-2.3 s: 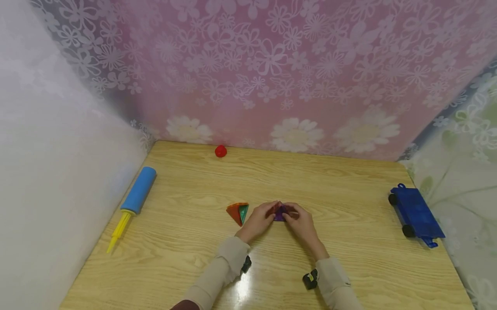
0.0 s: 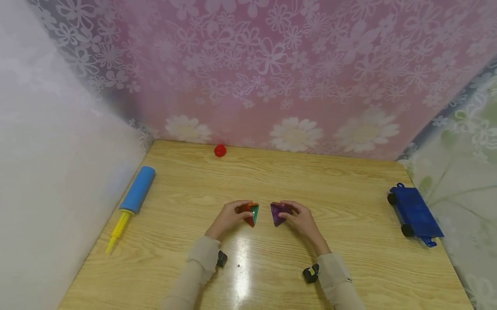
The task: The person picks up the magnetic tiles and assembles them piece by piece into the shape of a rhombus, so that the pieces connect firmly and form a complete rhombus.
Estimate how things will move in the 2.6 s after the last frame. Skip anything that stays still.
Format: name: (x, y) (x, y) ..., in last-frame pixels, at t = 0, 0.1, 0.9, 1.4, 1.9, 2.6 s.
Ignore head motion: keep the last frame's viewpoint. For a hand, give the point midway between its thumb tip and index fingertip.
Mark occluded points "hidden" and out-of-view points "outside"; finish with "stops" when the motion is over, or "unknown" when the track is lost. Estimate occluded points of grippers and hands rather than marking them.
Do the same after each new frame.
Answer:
orange and green magnetic tile pyramid: (249, 214) (252, 214) (259, 213) stops
left hand: (258, 207) (262, 207) (270, 210) stops

